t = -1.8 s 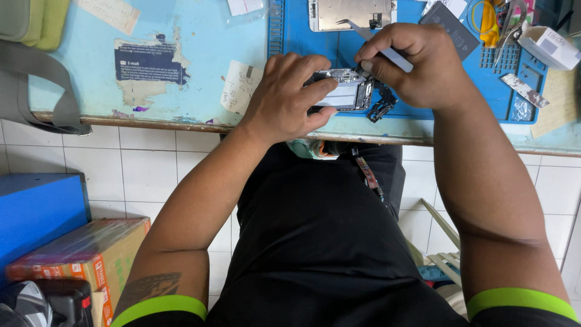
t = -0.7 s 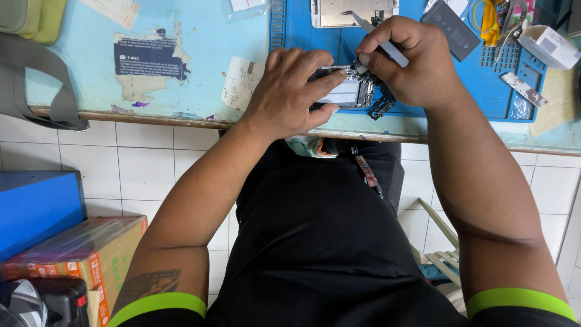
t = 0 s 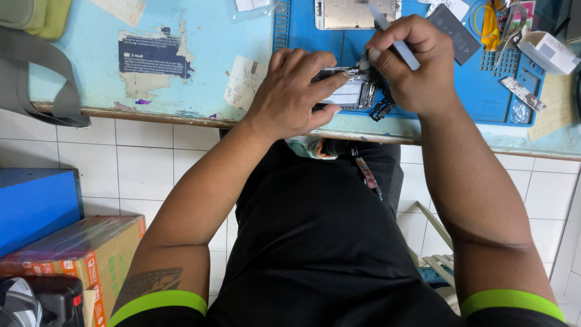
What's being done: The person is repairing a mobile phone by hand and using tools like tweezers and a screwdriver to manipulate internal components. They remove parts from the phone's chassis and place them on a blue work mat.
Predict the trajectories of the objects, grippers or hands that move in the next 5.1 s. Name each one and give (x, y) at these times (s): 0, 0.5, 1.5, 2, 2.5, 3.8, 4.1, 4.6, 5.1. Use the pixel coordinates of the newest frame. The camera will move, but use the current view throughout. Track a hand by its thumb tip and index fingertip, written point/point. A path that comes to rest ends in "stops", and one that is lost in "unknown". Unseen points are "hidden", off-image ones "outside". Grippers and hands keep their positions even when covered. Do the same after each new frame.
curved metal tweezers: (392, 35) (399, 38) (496, 95) (508, 92) (500, 92) (483, 97) (480, 107) (478, 117) (480, 114)
open phone chassis: (338, 88) (337, 88) (337, 89) (348, 86) (351, 87) (333, 80) (332, 84) (334, 79) (340, 66)
left hand: (336, 110)/(344, 79) (334, 108)/(342, 79) (324, 85)/(336, 70) (342, 71)/(356, 71) (347, 68)/(354, 68) (348, 112)/(351, 78) (345, 113)/(348, 85) (342, 105)/(336, 82) (320, 83)/(321, 61)
right hand: (372, 49)/(381, 53) (381, 56)/(388, 54) (475, 111)/(477, 106) (493, 98)/(488, 99) (485, 101)/(481, 100) (468, 108)/(489, 92) (470, 117)/(488, 101) (468, 129)/(487, 109) (473, 123)/(488, 104)

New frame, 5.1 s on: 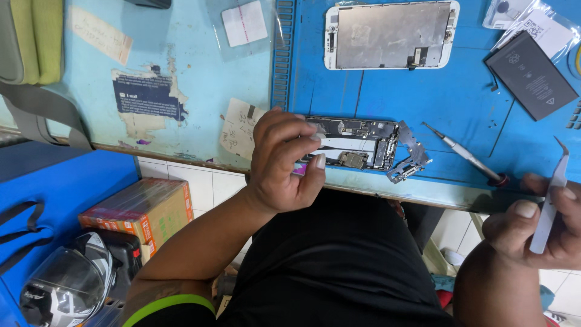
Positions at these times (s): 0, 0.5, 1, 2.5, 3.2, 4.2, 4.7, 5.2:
curved metal tweezers: (551, 198) (545, 196) (536, 198) (527, 198) (526, 209) (524, 208) (525, 207) (531, 202)
open phone chassis: (343, 143) (336, 152) (335, 155) (341, 148) (343, 149) (339, 146) (328, 140) (325, 149)
left hand: (319, 156)/(316, 141) (310, 155)/(316, 142) (319, 153)/(325, 127) (327, 143)/(329, 144) (329, 146)/(328, 146) (334, 149)/(338, 129) (315, 162)/(325, 108) (309, 179)/(341, 127)
right hand: (536, 207)/(569, 188) (526, 200)/(558, 186) (520, 200)/(542, 187) (513, 199)/(531, 189) (514, 203)/(532, 198) (514, 202)/(531, 196) (515, 200)/(533, 195) (520, 196)/(536, 189)

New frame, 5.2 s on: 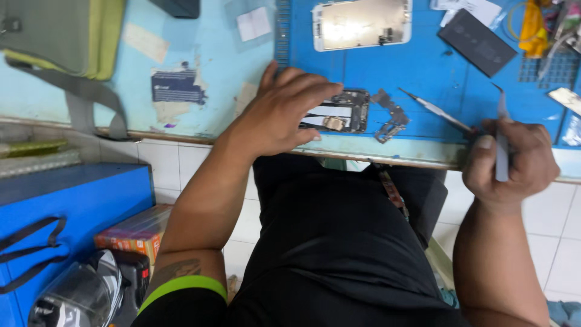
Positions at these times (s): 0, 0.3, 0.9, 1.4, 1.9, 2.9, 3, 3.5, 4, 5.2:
curved metal tweezers: (502, 134) (501, 133) (502, 133) (502, 131) (502, 130) (499, 151) (500, 156) (506, 139) (506, 130) (493, 128)
open phone chassis: (327, 109) (327, 110) (336, 110) (335, 107) (336, 107) (336, 102) (337, 102) (335, 103) (331, 105) (336, 108)
left hand: (315, 140)/(338, 86) (314, 111)/(317, 99) (325, 111)/(323, 103) (323, 107)/(323, 103) (321, 103)/(322, 100) (318, 101)/(325, 95) (318, 101)/(325, 95) (323, 111)/(327, 104) (324, 120)/(327, 112) (324, 109)/(325, 101)
right hand: (492, 131)/(503, 121) (493, 132)/(503, 125) (494, 130)/(503, 124) (496, 131)/(503, 124) (494, 130)/(503, 121) (489, 162)/(505, 141) (489, 166)/(503, 143) (496, 146)/(510, 130) (494, 136)/(509, 121) (487, 125)/(493, 117)

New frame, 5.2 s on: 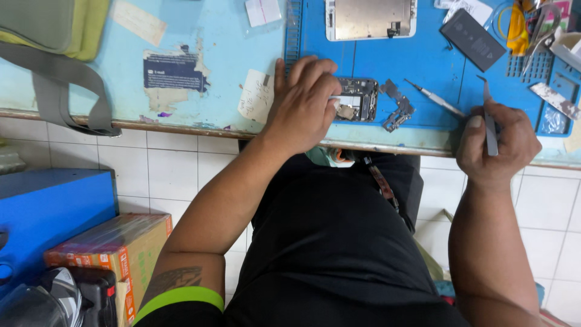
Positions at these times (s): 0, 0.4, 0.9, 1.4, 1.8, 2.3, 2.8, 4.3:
curved metal tweezers: (489, 116) (489, 114) (488, 115) (491, 114) (493, 114) (496, 112) (495, 112) (499, 109)
left hand: (331, 101)/(333, 92) (331, 98)/(334, 96) (330, 101)/(333, 94) (334, 99)/(337, 88) (327, 99)/(330, 53) (312, 96)/(316, 61) (313, 96)/(327, 65) (312, 129)/(302, 58)

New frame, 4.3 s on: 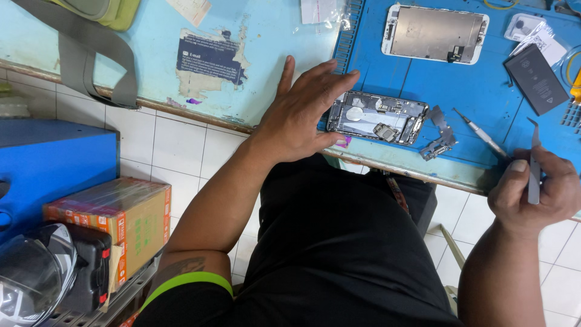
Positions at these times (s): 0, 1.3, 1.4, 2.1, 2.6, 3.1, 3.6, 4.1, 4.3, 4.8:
curved metal tweezers: (535, 162) (535, 164) (534, 164) (536, 165) (535, 165) (534, 164) (444, 176) (415, 169) (411, 171) (419, 173)
left hand: (343, 145)/(355, 75) (341, 143)/(354, 78) (342, 144)/(354, 81) (338, 143)/(352, 86) (339, 145)/(353, 87) (338, 144)/(354, 89) stops
right hand: (526, 166)/(536, 156) (530, 168)/(535, 160) (528, 165)/(533, 161) (527, 163)/(538, 160) (527, 164)/(538, 160) (527, 162)/(539, 159) (440, 175)/(448, 167) (406, 168)/(410, 157) (403, 171)/(406, 160) (409, 172)/(416, 161)

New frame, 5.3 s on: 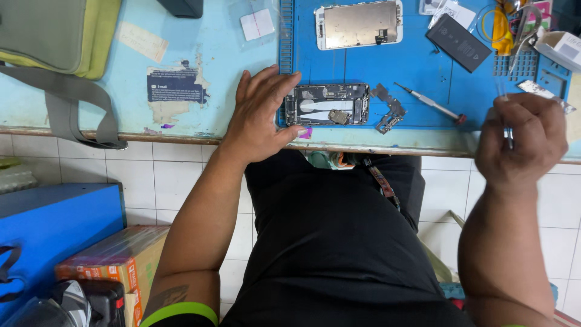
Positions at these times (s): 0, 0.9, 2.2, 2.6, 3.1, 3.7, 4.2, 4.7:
curved metal tweezers: (505, 116) (484, 109) stops
left hand: (304, 133)/(298, 74) (303, 132)/(300, 75) (301, 130)/(298, 73) (299, 129)/(297, 74) (297, 130)/(295, 75) (301, 124)/(299, 72) (295, 130)/(296, 80) (287, 128)/(286, 78)
right hand: (500, 119)/(498, 111) (496, 134)/(485, 117) (496, 133)/(490, 116) (491, 132)/(493, 114) (494, 135)/(501, 124) (495, 134)/(499, 124) (483, 138)/(491, 124) (533, 102)/(571, 83)

